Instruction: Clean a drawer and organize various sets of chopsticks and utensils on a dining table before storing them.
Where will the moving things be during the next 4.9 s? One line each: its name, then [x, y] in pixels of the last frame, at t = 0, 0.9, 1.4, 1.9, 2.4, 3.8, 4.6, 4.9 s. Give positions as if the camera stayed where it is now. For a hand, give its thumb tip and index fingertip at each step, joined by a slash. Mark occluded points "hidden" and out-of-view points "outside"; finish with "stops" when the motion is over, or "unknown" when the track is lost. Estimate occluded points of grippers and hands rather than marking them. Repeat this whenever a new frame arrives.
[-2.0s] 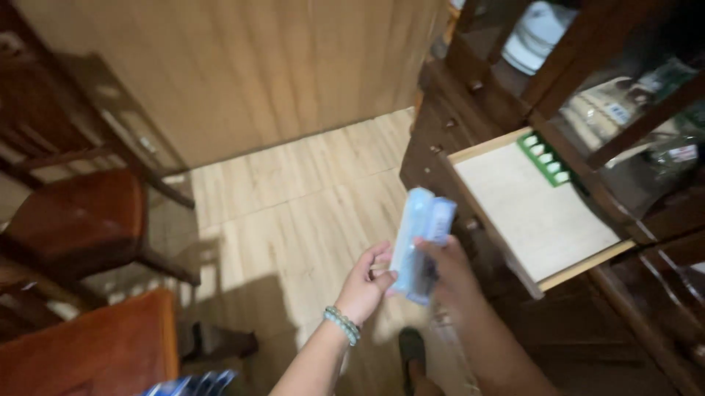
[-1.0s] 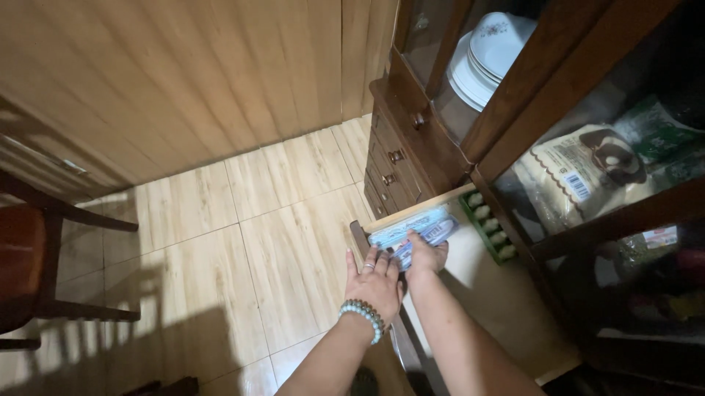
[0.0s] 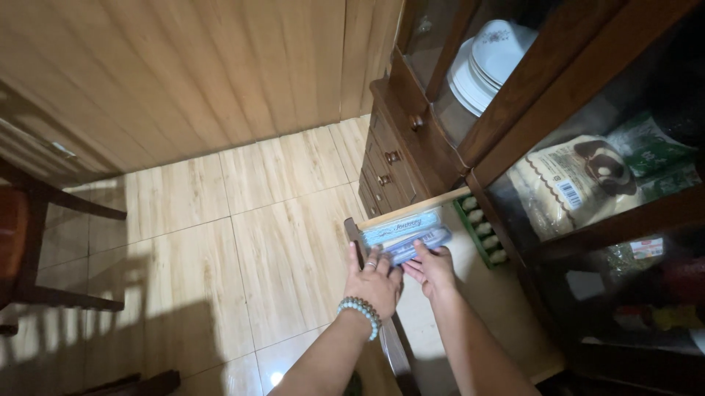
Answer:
green and cream chopstick case: hidden hidden outside outside outside outside outside [316, 324]
left hand: [397, 286]/[394, 269] [365, 302]/[361, 271] outside/[46, 386] outside outside outside outside [270, 354]/[275, 333]
right hand: [416, 241]/[413, 243] [408, 237]/[410, 246] [137, 343]/[140, 342] outside outside outside [136, 342]/[143, 320] [376, 282]/[395, 258]

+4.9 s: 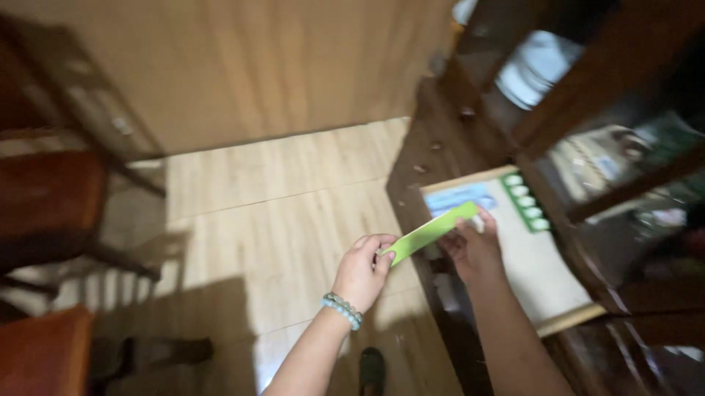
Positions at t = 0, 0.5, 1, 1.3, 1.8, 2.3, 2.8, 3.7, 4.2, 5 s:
green and cream chopstick case: [430, 232] [494, 218] [473, 213] [475, 211] [475, 210] hidden hidden hidden hidden hidden
left hand: [391, 255]/[393, 241] [461, 255]/[470, 231] [464, 248]/[457, 230] [471, 253]/[464, 229] [374, 242]/[360, 209] outside outside outside outside outside
right hand: [458, 220]/[471, 204] [507, 223]/[525, 218] [484, 217]/[497, 208] [490, 211]/[506, 203] [379, 194]/[378, 186] [98, 385]/[92, 383] outside outside outside outside

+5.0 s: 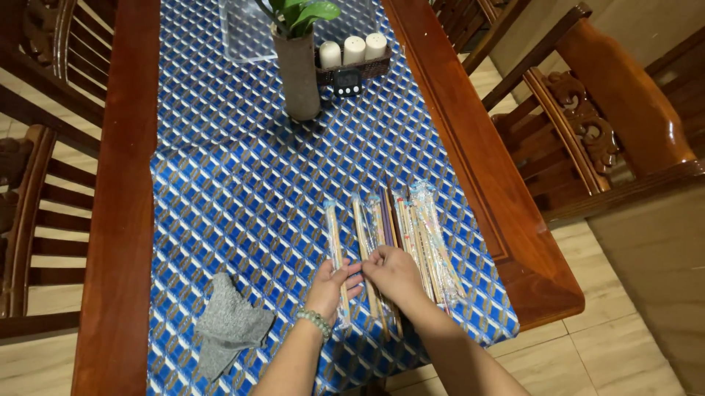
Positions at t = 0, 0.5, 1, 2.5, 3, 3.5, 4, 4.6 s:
bunch of plastic-wrapped disposable chopsticks: [339, 264] [336, 264] [339, 263] [372, 263] stops
left hand: [345, 266]/[349, 260] [348, 267]/[348, 257] [348, 266]/[351, 257] [383, 260]/[385, 257] [383, 265]/[381, 259] [383, 253]/[382, 254] [380, 258]/[376, 255] [387, 264]/[381, 257]
right hand: [365, 265]/[373, 267] [376, 257]/[387, 254] [369, 257]/[381, 261] [413, 256]/[409, 255] [414, 259]/[428, 256] [414, 251]/[422, 254] [413, 255]/[421, 254] [410, 260]/[427, 251]

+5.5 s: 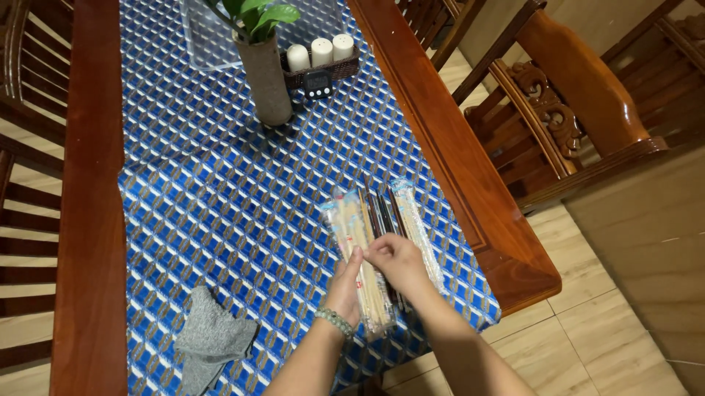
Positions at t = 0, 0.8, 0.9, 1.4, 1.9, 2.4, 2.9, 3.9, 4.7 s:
bunch of plastic-wrapped disposable chopsticks: [358, 262] [355, 263] [356, 263] [363, 260] [364, 259] [362, 258] [360, 258] [360, 260] [390, 251]
left hand: [358, 247]/[366, 250] [363, 255]/[357, 244] [370, 256]/[363, 244] [383, 260]/[376, 243] [385, 256]/[375, 242] [379, 255]/[369, 241] [378, 255]/[364, 244] [378, 257]/[365, 245] [411, 251]/[400, 235]
right hand: [366, 256]/[375, 252] [375, 259]/[375, 257] [374, 260]/[373, 257] [422, 249]/[436, 244] [411, 245]/[415, 239] [394, 262]/[392, 259] [427, 249]/[434, 248] [430, 245]/[438, 244] [413, 267]/[415, 257]

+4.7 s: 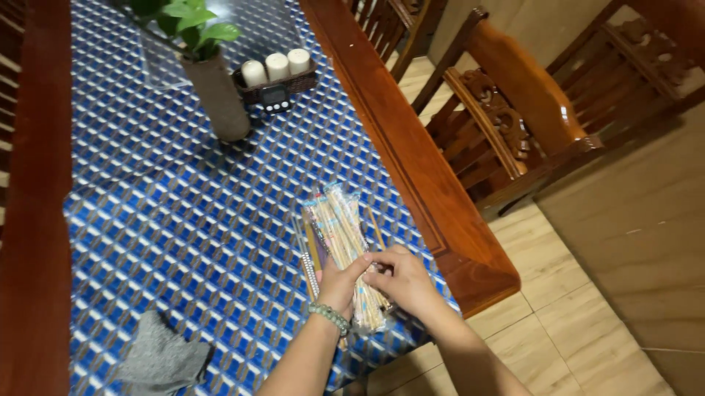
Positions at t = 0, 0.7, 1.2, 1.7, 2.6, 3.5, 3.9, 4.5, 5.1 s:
bunch of plastic-wrapped disposable chopsticks: [347, 257] [427, 338] outside outside outside outside outside outside outside
left hand: [367, 256]/[358, 241] [433, 369]/[447, 337] outside outside outside outside outside outside outside
right hand: [369, 272]/[372, 262] [439, 304]/[438, 294] outside outside outside outside outside outside outside

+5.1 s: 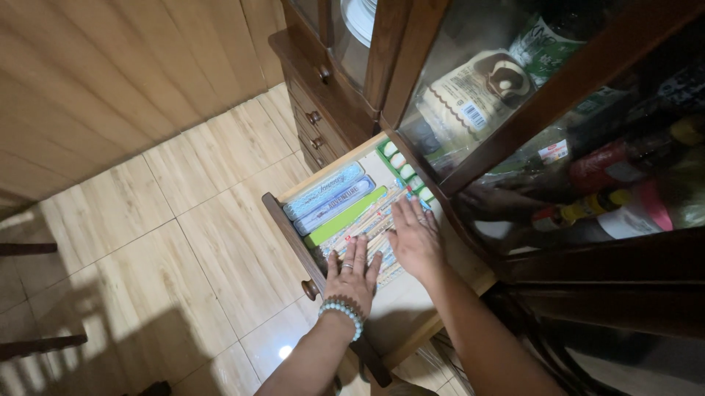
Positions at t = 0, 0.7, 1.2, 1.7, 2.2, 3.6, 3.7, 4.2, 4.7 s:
left hand: [371, 283]/[378, 250] [366, 278]/[366, 246] [371, 297]/[381, 264] [362, 284]/[347, 249] [371, 294]/[364, 263] [383, 320]/[383, 283] [381, 316]/[378, 279] [383, 315]/[386, 282] [378, 312]/[383, 280]
right hand: [390, 230]/[397, 199] [382, 228]/[383, 206] [372, 239]/[374, 208] [365, 249]/[368, 215] [374, 259]/[376, 226] [396, 277]/[416, 245] [392, 272]/[412, 239] [416, 234]/[427, 211] [414, 219]/[423, 211]

